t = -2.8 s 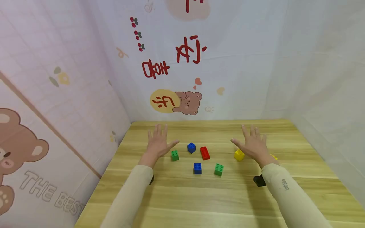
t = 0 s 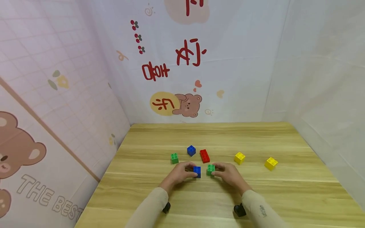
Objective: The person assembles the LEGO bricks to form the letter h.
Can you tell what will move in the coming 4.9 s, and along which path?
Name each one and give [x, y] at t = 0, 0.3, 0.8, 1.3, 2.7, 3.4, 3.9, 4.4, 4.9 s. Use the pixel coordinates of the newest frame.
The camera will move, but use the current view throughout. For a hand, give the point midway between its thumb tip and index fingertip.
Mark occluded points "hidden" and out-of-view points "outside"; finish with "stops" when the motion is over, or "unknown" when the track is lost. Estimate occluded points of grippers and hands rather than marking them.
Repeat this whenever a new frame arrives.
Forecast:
blue square LEGO brick: [197, 172] [195, 169] [198, 162] [204, 161] [208, 164] [208, 165] [208, 164] [208, 165] [202, 165]
green square LEGO brick: [211, 170] [208, 169] [207, 169] [207, 170] [206, 173] [206, 173] [206, 173] [206, 173] [201, 174]
left hand: [197, 173] [194, 170] [198, 163] [203, 161] [208, 165] [209, 167] [208, 167] [208, 166] [202, 166]

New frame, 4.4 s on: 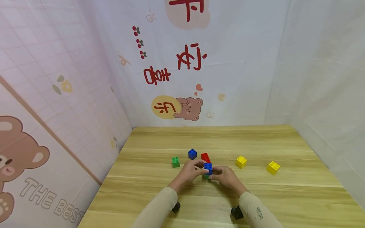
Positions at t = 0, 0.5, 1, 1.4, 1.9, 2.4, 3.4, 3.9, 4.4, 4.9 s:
blue square LEGO brick: [208, 168] [202, 169] [189, 168] stops
green square LEGO brick: [206, 177] [202, 177] [189, 176] stops
left hand: [208, 169] [203, 169] [190, 168] [188, 166] [188, 160] [194, 151] [216, 146] [230, 149] [236, 154] [240, 160]
right hand: [209, 175] [210, 174] [213, 171] [215, 171] [217, 169] [219, 164] [244, 150] [266, 150] [282, 159] [282, 166]

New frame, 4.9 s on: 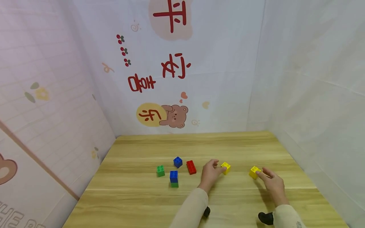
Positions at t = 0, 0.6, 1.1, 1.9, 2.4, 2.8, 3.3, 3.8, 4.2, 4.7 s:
yellow square LEGO brick: [226, 168] [226, 167] [225, 167] [220, 174] [214, 178] stops
yellow square LEGO brick: [254, 172] [255, 172] [255, 172] [252, 170] [238, 165] [225, 165] [215, 168] stops
left hand: [223, 166] [226, 169] [226, 170] [220, 176] [214, 180] stops
right hand: [262, 171] [259, 173] [260, 174] [257, 171] [242, 166] [227, 165] [218, 168] [216, 170] stops

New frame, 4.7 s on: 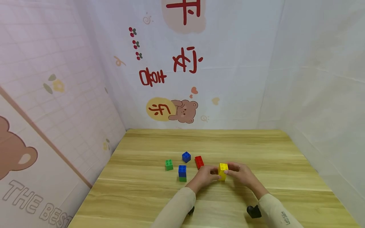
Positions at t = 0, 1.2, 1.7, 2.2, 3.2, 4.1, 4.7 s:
left hand: [223, 176] [222, 175] [223, 164] [204, 148] [175, 154] [180, 169] [181, 170]
right hand: [225, 169] [225, 170] [228, 168] [229, 151] [202, 146] [202, 166] [202, 167]

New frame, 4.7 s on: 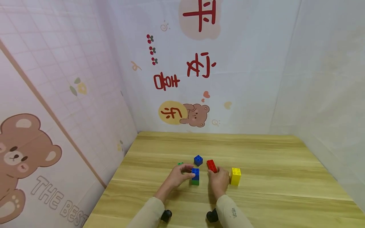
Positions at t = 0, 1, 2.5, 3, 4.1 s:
blue square LEGO brick: [195, 174] [195, 173] [201, 173] [211, 172] [224, 173]
green square LEGO brick: [195, 182] [195, 182] [200, 181] [210, 181] [222, 182]
long red LEGO brick: [212, 165] [212, 165] [217, 146] [232, 147] [236, 160]
left hand: [194, 172] [194, 173] [200, 172] [210, 172] [223, 173]
right hand: [214, 170] [214, 170] [220, 149] [236, 150] [241, 161]

